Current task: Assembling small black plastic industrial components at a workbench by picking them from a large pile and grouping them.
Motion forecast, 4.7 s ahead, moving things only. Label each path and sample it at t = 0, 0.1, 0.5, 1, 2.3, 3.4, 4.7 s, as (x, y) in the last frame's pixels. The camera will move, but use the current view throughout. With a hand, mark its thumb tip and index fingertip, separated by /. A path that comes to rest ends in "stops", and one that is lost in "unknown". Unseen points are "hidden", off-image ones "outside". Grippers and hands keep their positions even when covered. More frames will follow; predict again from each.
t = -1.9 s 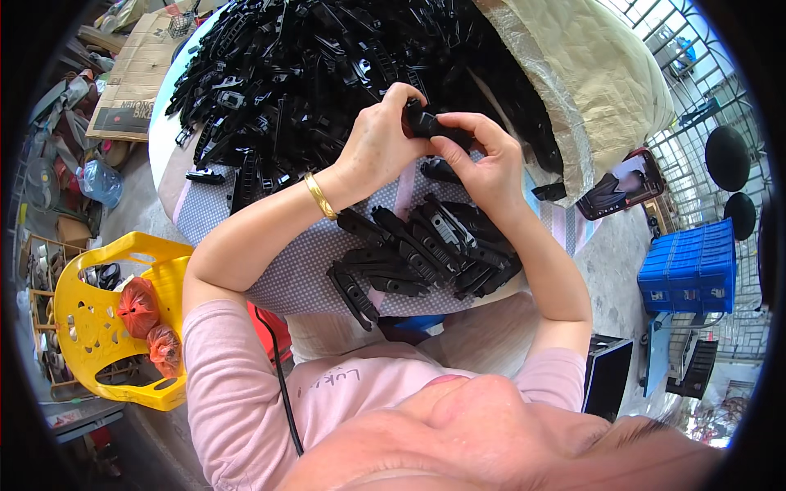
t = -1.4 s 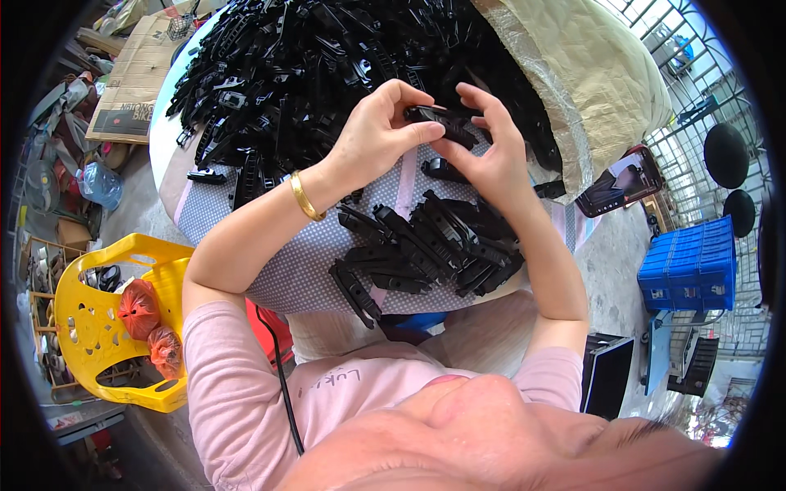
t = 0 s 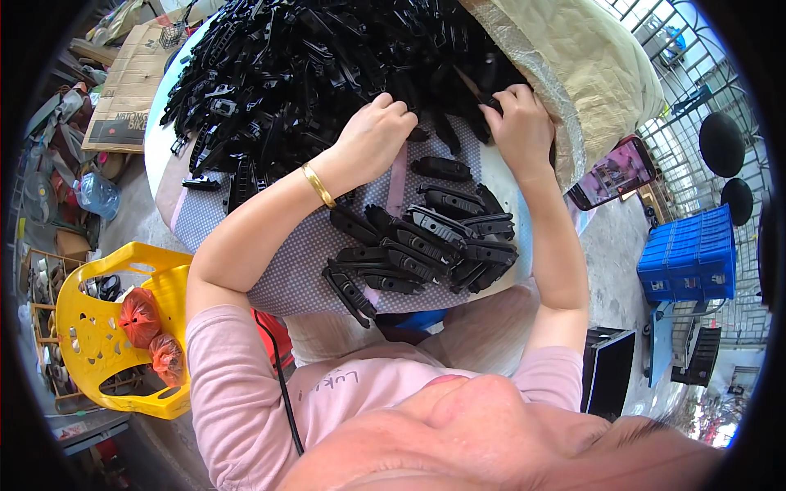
black plastic clip base: hidden (419, 126) (405, 114) (420, 124) hidden hidden hidden
black plastic clip cover: (489, 104) (482, 102) (432, 127) (438, 135) (442, 194) hidden hidden
black plastic clip base: hidden hidden hidden hidden hidden (425, 104) (442, 143)
black plastic clip cover: hidden hidden hidden hidden (452, 129) (437, 124) (442, 137)
left hand: (398, 141)/(407, 123) (408, 140)/(412, 117) (415, 108)/(414, 99) (424, 121)/(427, 111) (419, 135)/(429, 115) (407, 123)/(414, 121) (425, 161)/(433, 132)
right hand: (489, 106)/(500, 93) (475, 103)/(491, 91) (440, 128)/(433, 99) (431, 146)/(427, 110) (470, 136)/(465, 123) (462, 114)/(464, 117) (463, 127)/(451, 118)

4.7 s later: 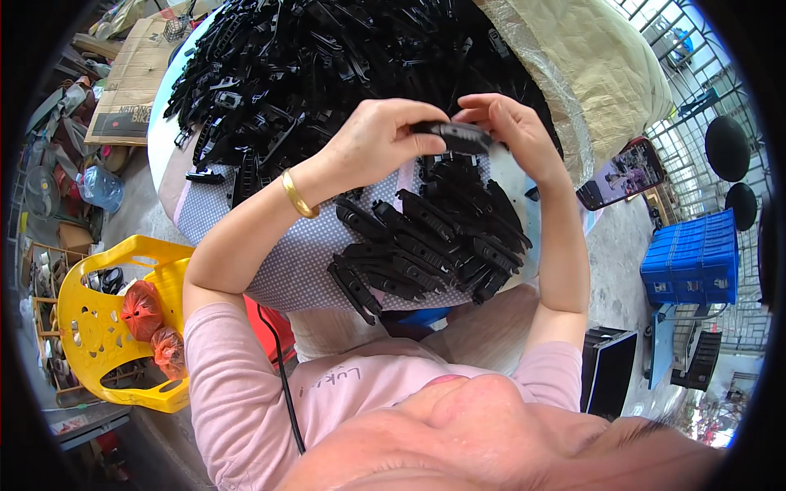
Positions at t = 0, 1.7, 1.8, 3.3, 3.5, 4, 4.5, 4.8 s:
black plastic clip: hidden (430, 117) (427, 118) (475, 224) stops
black plastic clip base: hidden hidden hidden hidden (411, 112) (416, 102) (420, 114) (437, 125)
black plastic clip cover: hidden hidden hidden (453, 142) (450, 131) (442, 116) (435, 124) (438, 130)
left hand: (434, 156)/(443, 127) (426, 128)/(420, 103) (426, 129)/(418, 106) (376, 138)/(393, 125) (400, 123)/(413, 108) (415, 118)/(427, 94) (422, 131)/(422, 101) (426, 139)/(435, 107)
right hand: (473, 122)/(461, 114) (444, 139)/(439, 108) (442, 140)/(439, 107) (470, 150)/(460, 115) (465, 144)/(454, 115) (469, 118)/(452, 102) (448, 138)/(441, 112) (437, 160)/(439, 118)

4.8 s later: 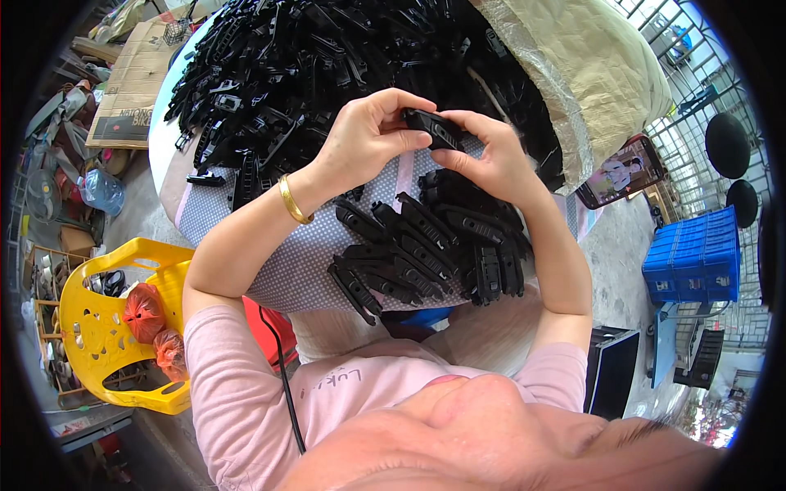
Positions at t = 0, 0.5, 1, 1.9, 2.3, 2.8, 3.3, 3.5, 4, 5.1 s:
black plastic clip base: (435, 125) (456, 196) (455, 209) (455, 209) (455, 209) (455, 209) (455, 209) (455, 209) hidden hidden
black plastic clip cover: (436, 130) (459, 192) (456, 206) (456, 206) (456, 206) (456, 206) (456, 206) (456, 206) hidden hidden
black plastic clip base: hidden hidden hidden (415, 84) (404, 130) (428, 113) (442, 125) (449, 127) (457, 246) (457, 246)
black plastic clip cover: hidden hidden (453, 138) (447, 110) (426, 122) (429, 118) (442, 129) (449, 131) (457, 246) (457, 246)
left hand: (424, 139)/(432, 107) (439, 204)/(452, 177) (408, 99)/(421, 87) (404, 80)/(414, 62) (422, 101)/(428, 105) (424, 133)/(429, 101) (422, 142)/(440, 110) (425, 146)/(441, 115) (404, 141)/(421, 127) (415, 151)/(427, 112)
right hand: (435, 161)/(437, 118) (489, 112)/(477, 92) (466, 149)/(461, 128) (463, 116)/(452, 94) (448, 131)/(440, 109) (446, 133)/(445, 111) (446, 152)/(453, 110) (457, 142)/(453, 107) (473, 128)/(452, 108) (438, 146)/(429, 123)

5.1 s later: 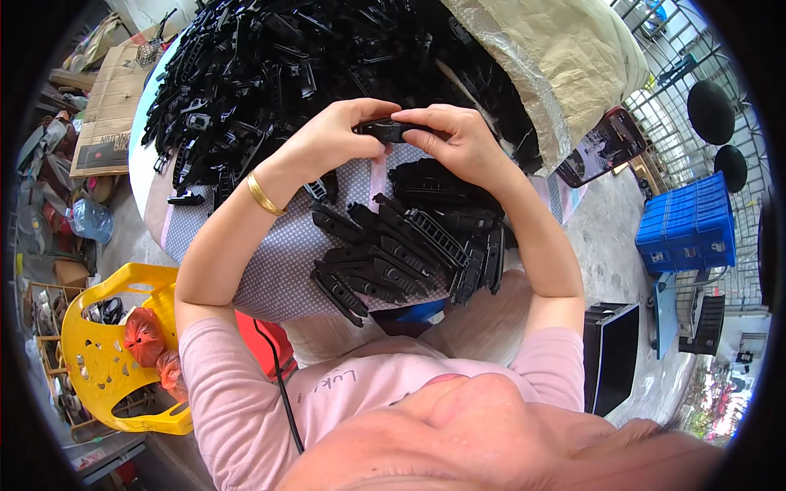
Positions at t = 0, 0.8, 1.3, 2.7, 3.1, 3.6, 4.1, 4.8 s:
black plastic clip: (387, 130) (402, 132) (442, 212) hidden hidden hidden hidden hidden
left hand: (385, 148)/(396, 108) (394, 147)/(398, 118) (422, 220)/(437, 184) (394, 134)/(400, 110) (384, 118)/(391, 103) (385, 135)/(403, 101) (389, 147)/(406, 113) (343, 146)/(358, 134)
right hand: (409, 140)/(397, 119) (415, 150)/(415, 114) (444, 98)/(441, 82) (426, 125)/(419, 97) (423, 133)/(411, 108) (412, 147)/(414, 105) (422, 139)/(417, 115) (398, 142)/(412, 119)

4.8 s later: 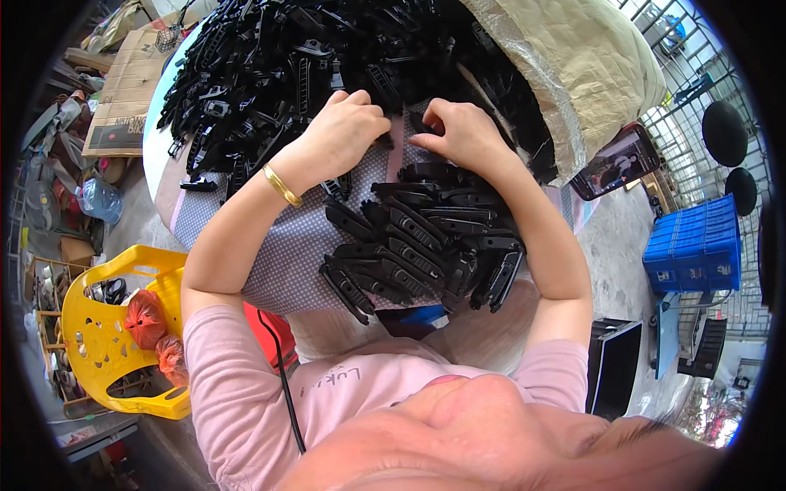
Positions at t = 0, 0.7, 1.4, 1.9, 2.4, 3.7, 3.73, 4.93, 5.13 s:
black plastic clip base: (384, 137) (404, 113) (419, 123) (443, 171) hidden hidden hidden hidden hidden
black plastic clip cover: (421, 124) (422, 117) (422, 132) (443, 168) hidden hidden hidden hidden hidden
black plastic clip base: hidden hidden hidden hidden hidden (391, 121) (391, 121) (426, 195) hidden
black plastic clip cover: hidden hidden hidden hidden hidden (423, 120) (423, 120) (428, 191) hidden
left hand: (359, 143)/(375, 133) (402, 98)/(406, 110) (408, 138)/(422, 105) (422, 184)/(444, 151) (318, 182)/(347, 163) (393, 132)/(400, 106) (392, 132)/(398, 106) (411, 199)/(420, 175) (411, 186)/(421, 165)
right hand: (414, 143)/(429, 121) (417, 136)/(427, 111) (425, 152)/(431, 106) (492, 121)/(497, 105) (488, 139)/(488, 121) (431, 114)/(413, 107) (432, 113)/(413, 106) (447, 106)/(441, 88) (446, 123)/(444, 104)

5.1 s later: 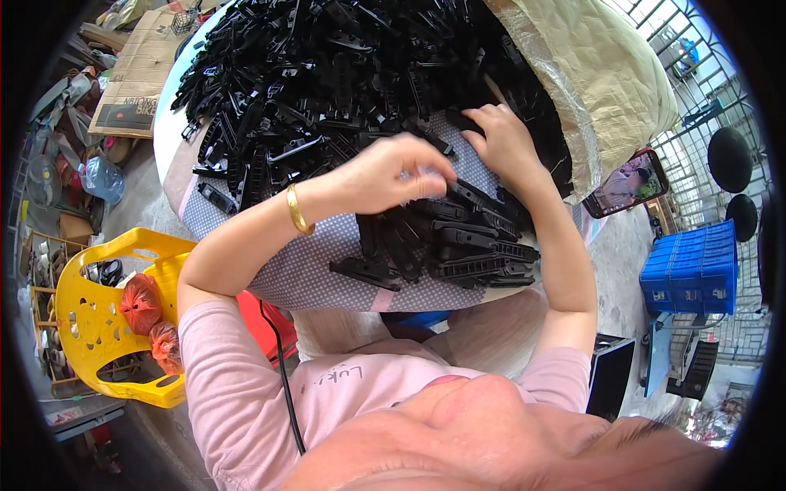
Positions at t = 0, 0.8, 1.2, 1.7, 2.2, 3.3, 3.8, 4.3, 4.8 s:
black plastic clip: hidden (427, 129) (431, 131) (433, 145) (435, 214) (451, 218) stops
black plastic clip base: hidden hidden hidden hidden hidden (406, 144) (409, 139) (399, 121) (407, 131)
black plastic clip cover: hidden hidden hidden hidden hidden (521, 155) (452, 124) (434, 134) (417, 138)
left hand: (435, 191)/(446, 171) (418, 141)/(430, 119) (419, 146)/(424, 116) (411, 153)/(426, 126) (426, 227)/(446, 200) (413, 148)/(410, 104) (411, 148)/(416, 121) (396, 114)/(406, 105) (409, 140)/(411, 121)
right hand: (469, 132)/(468, 113) (448, 138)/(440, 116) (439, 149)/(445, 120) (437, 169)/(442, 133) (547, 193)/(541, 148) (536, 186)/(544, 175) (447, 138)/(453, 109) (438, 150)/(420, 119) (429, 157)/(435, 132)

